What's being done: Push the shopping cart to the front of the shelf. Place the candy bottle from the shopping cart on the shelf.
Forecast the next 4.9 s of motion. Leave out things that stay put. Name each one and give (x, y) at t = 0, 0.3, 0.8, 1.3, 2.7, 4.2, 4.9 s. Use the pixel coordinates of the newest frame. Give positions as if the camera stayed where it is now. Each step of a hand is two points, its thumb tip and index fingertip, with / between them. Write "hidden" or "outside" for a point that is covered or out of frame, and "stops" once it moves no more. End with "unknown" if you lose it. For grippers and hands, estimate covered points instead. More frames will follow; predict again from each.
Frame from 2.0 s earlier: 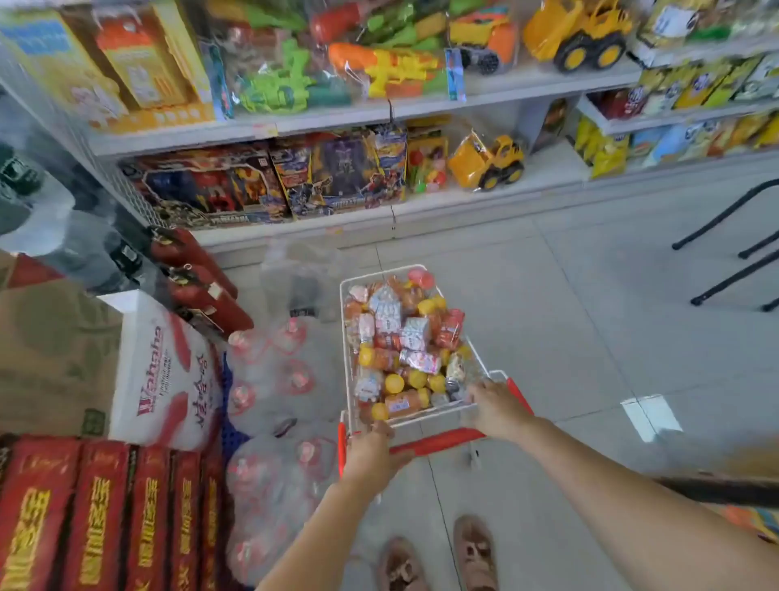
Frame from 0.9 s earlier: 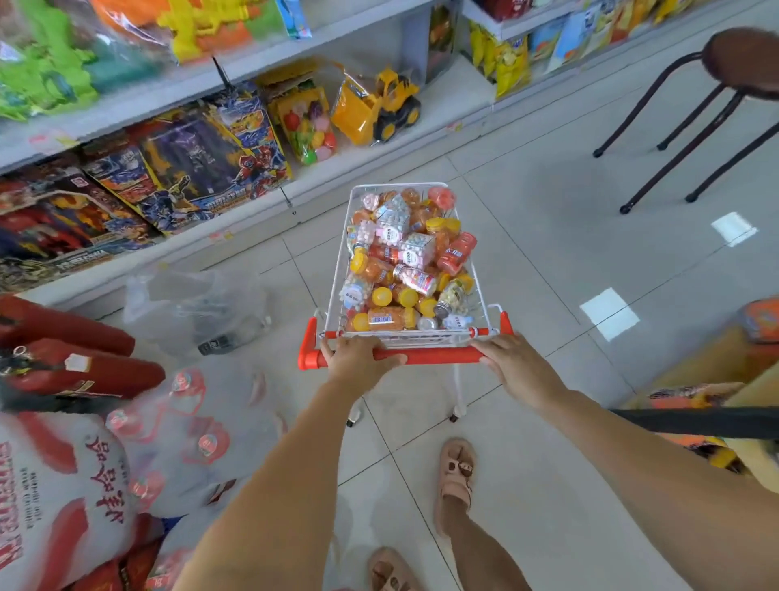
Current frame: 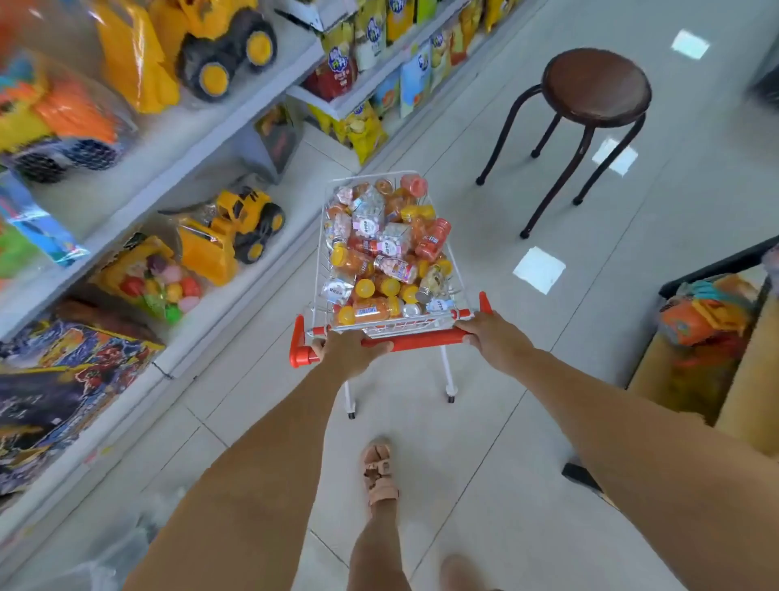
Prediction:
small shopping cart with red handle: (387, 262) (401, 196) (427, 122) (443, 73) outside outside outside
silver-capped bottle of pink candy: (394, 268) (394, 268) (394, 268) (394, 268) (394, 268) (507, 34) (480, 69)
left hand: (391, 340)/(373, 341) (396, 257)/(384, 254) (419, 166)/(402, 180) (411, 111)/(403, 115) (487, 7)/(470, 13) outside outside
right hand: (466, 333)/(455, 321) (464, 260)/(456, 254) (481, 171)/(475, 173) (480, 127)/(469, 119) (523, 21)/(515, 21) outside outside

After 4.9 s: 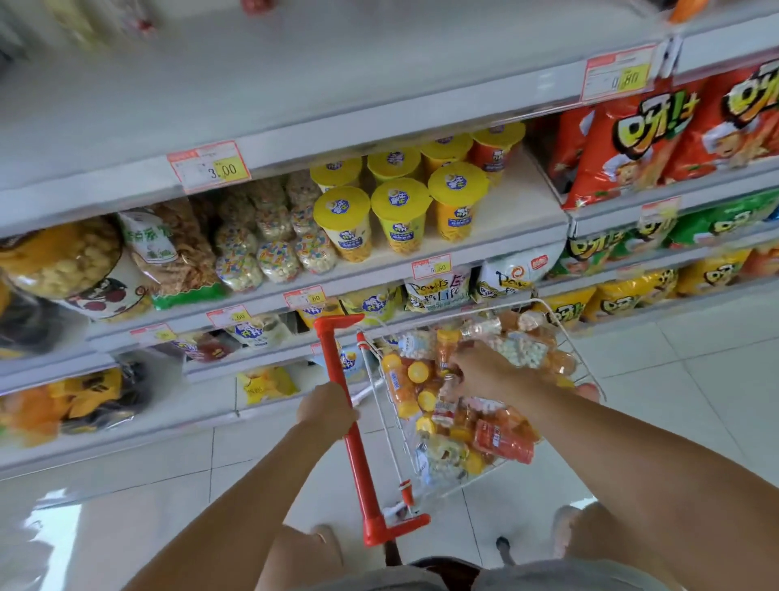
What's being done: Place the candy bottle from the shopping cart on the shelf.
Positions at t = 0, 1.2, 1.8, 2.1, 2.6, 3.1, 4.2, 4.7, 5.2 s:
silver-capped bottle of pink candy: (450, 390) (385, 216) (208, 61) (284, 177) (323, 278) (310, 242) outside outside (253, 4)
yellow-capped orange candy bottle: (448, 347) (448, 347) (448, 347) (448, 347) (457, 347) (405, 295) outside outside outside
left hand: (350, 413)/(341, 420) (320, 245)/(327, 233) (208, 94)/(204, 85) (291, 199)/(290, 216) (337, 296)/(325, 289) (317, 251)/(326, 249) (285, 15)/(282, 2) (290, 1)/outside (261, 35)/(256, 35)
right hand: (442, 397)/(454, 369) (380, 235)/(388, 199) (173, 69)/(187, 41) (323, 190)/(341, 209) (448, 351)/(448, 340) (394, 312)/(388, 296) outside outside outside

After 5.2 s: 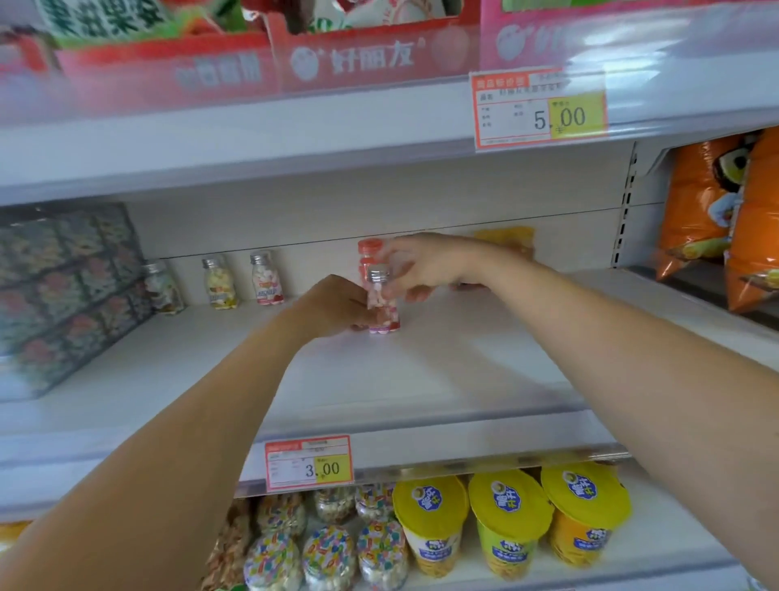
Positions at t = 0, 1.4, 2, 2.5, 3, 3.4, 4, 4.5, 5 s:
silver-capped bottle of pink candy: (382, 300) (292, 276) stops
left hand: (383, 321)/(378, 321) (227, 323)/(231, 327) (364, 529)/outside outside outside outside outside outside outside
right hand: (382, 295)/(377, 275) (287, 291)/(315, 261) (404, 431)/(455, 456) outside outside outside outside outside/(4, 372) (5, 360)/(16, 332)

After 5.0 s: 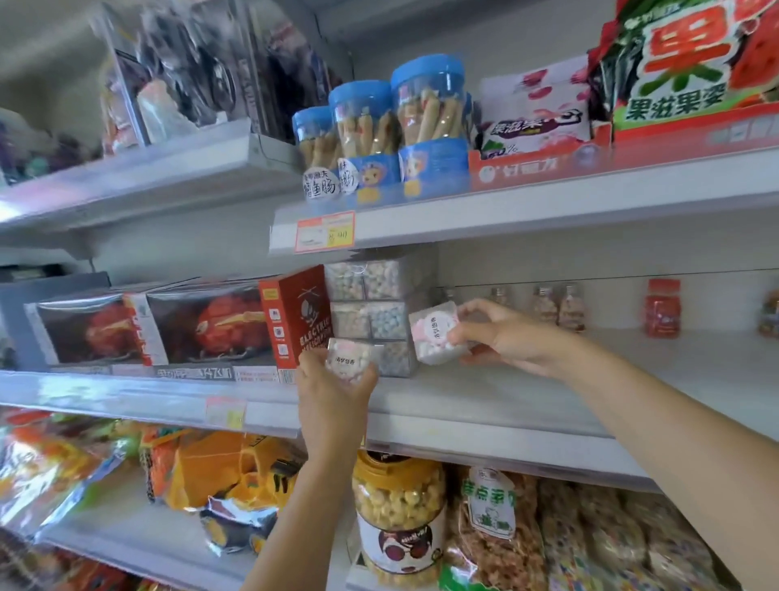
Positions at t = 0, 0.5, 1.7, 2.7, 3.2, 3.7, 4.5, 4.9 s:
clear candy box with pink label: (438, 333) (432, 339) (342, 334) (335, 332) stops
left hand: (372, 360)/(329, 353) (372, 368)/(330, 363) (358, 367)/(321, 342) (353, 348)/(330, 371) (358, 350)/(331, 374) outside outside outside
right hand: (445, 342)/(451, 323) (433, 351)/(428, 341) (329, 341)/(371, 328) (390, 377)/(378, 376) (408, 373)/(395, 375) (632, 539)/(715, 587) outside outside

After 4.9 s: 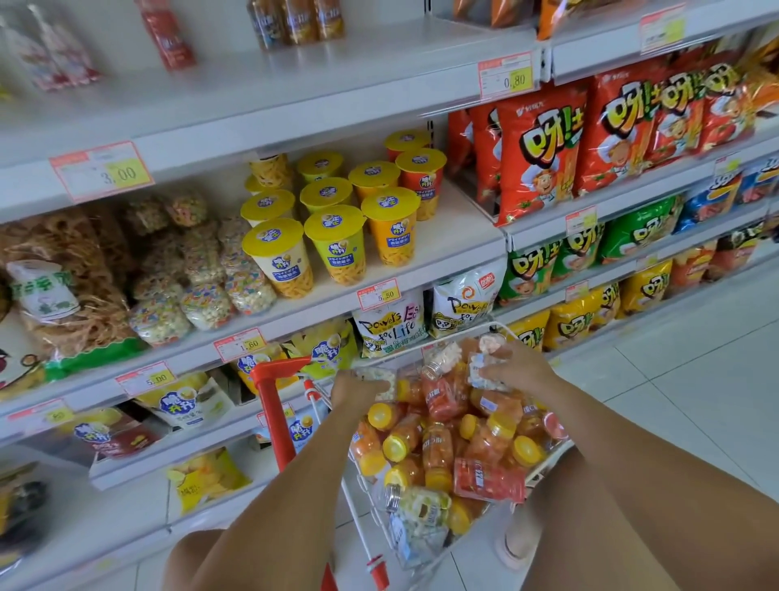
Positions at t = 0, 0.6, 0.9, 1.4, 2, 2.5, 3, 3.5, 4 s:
clear candy box with blue label: (379, 384) (79, 309) outside outside outside outside outside stops
clear candy box with blue label: (487, 370) (298, 225) outside outside outside outside outside outside outside
left hand: (389, 383)/(354, 375) (186, 314)/(115, 262) outside outside outside outside outside outside outside
right hand: (479, 369)/(496, 353) (294, 224)/(306, 200) outside outside outside outside outside outside outside

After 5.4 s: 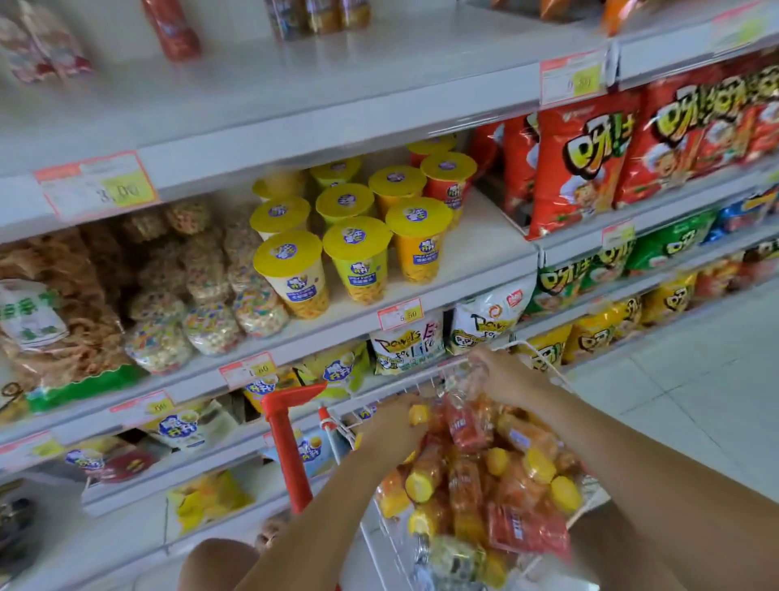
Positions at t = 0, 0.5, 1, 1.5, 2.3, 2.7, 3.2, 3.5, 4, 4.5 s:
yellow-capped orange candy bottle: (425, 417) (430, 407) (333, 337) outside outside outside outside outside outside outside
silver-capped bottle of pink candy: (469, 380) (467, 381) (441, 252) outside (404, 20) (402, 19) (318, 1) (315, 4) (325, 14) outside
left hand: (426, 423)/(425, 397) (439, 417)/(425, 394) (300, 272)/(348, 293) outside outside outside (335, 19)/(332, 35) (331, 24)/(330, 40) (351, 37)/(328, 28) outside
right hand: (483, 379)/(465, 356) (471, 395)/(454, 366) (426, 259)/(416, 258) outside outside outside outside outside outside outside

